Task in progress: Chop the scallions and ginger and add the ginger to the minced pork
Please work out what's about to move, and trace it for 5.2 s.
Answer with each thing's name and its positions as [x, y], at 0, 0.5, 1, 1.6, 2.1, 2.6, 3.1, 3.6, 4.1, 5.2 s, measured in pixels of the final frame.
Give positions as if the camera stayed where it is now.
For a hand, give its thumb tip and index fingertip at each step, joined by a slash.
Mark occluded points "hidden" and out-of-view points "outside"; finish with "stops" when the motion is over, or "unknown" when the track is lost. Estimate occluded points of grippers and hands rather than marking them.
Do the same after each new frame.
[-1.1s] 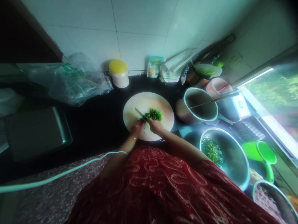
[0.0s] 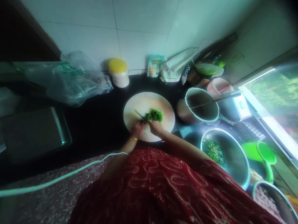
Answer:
steel cleaver: [141, 116] [142, 116] [140, 117] [139, 119] [140, 117] [137, 119] [138, 119] [137, 119] [136, 120] [134, 121]
left hand: [143, 124]/[144, 123] [143, 125]/[144, 123] [142, 125]/[142, 124] [142, 125]/[142, 125] [141, 126]/[142, 124] [141, 126]/[141, 127] [140, 126]/[140, 126] [140, 127]/[141, 126] [139, 127]/[140, 127] [138, 128]/[139, 128]
right hand: [152, 127]/[148, 124] [152, 127]/[149, 125] [151, 128]/[148, 125] [150, 129]/[147, 127] [151, 128]/[149, 125] [149, 129]/[146, 127] [149, 129]/[146, 126] [149, 129]/[146, 127] [148, 130]/[145, 127] [147, 131]/[143, 128]

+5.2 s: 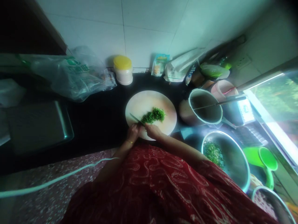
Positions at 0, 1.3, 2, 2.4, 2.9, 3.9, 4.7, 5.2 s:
left hand: [140, 127]/[141, 127] [139, 127]/[140, 128] [138, 127]/[138, 128] [138, 128]/[138, 129] [137, 127]/[137, 129] [135, 128]/[136, 129] [137, 127]/[137, 128] [131, 127]/[133, 127]

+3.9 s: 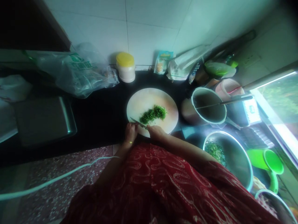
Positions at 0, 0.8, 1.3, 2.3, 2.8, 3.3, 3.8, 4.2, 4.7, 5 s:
steel cleaver: [138, 123] [141, 121] [141, 120] [140, 128] [140, 120] [165, 120] [169, 120] [167, 124] [175, 114] [167, 109]
bunch of green scallions: [154, 114] [154, 115] [154, 114] [154, 114] [154, 114] [160, 112] [165, 111] [164, 111] [156, 114] [158, 111]
left hand: [137, 125]/[138, 126] [138, 124]/[139, 125] [132, 124]/[135, 124] [138, 125]/[139, 126] [138, 124]/[139, 125] [154, 125]/[158, 118] [160, 123]/[168, 118] [161, 111]/[161, 107] [146, 116]/[142, 110] [153, 112]/[148, 106]
right hand: [149, 132]/[147, 130] [152, 131]/[149, 128] [153, 130]/[150, 127] [150, 132]/[147, 128] [150, 129]/[148, 127] [173, 121]/[170, 121] [171, 125]/[167, 124] [172, 127]/[169, 128] [177, 120]/[175, 122] [170, 116]/[169, 118]

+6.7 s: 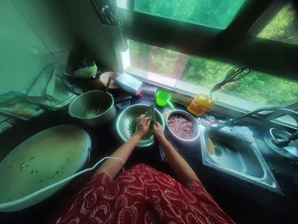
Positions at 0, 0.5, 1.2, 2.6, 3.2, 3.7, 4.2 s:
steel cleaver: [151, 115] [154, 125] [161, 123] [159, 114] [156, 128] [163, 125] [171, 123]
bunch of green scallions: [146, 123] [147, 125] [146, 126] [146, 126] [141, 128] [138, 125] [136, 133]
left hand: [148, 121]/[148, 119] [149, 121]/[150, 119] [144, 113]/[145, 113] [155, 118]/[154, 117] [137, 118]/[138, 116] [156, 127]/[153, 120] [148, 122]/[147, 115]
right hand: [154, 125]/[152, 125] [158, 127]/[157, 127] [167, 132]/[165, 133] [162, 124]/[163, 127] [170, 127]/[167, 127] [175, 125]/[173, 127] [169, 131]/[169, 131]

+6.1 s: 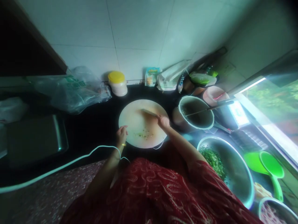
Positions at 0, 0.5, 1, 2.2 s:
steel cleaver: [150, 114] [142, 116] [135, 139] [124, 121]
left hand: [125, 128]/[128, 127] [120, 131]/[123, 131] [119, 128]/[121, 127] [126, 124]/[127, 120]
right hand: [159, 119]/[156, 117] [154, 120]/[150, 119] [150, 140]/[146, 140] [127, 133]/[127, 135]

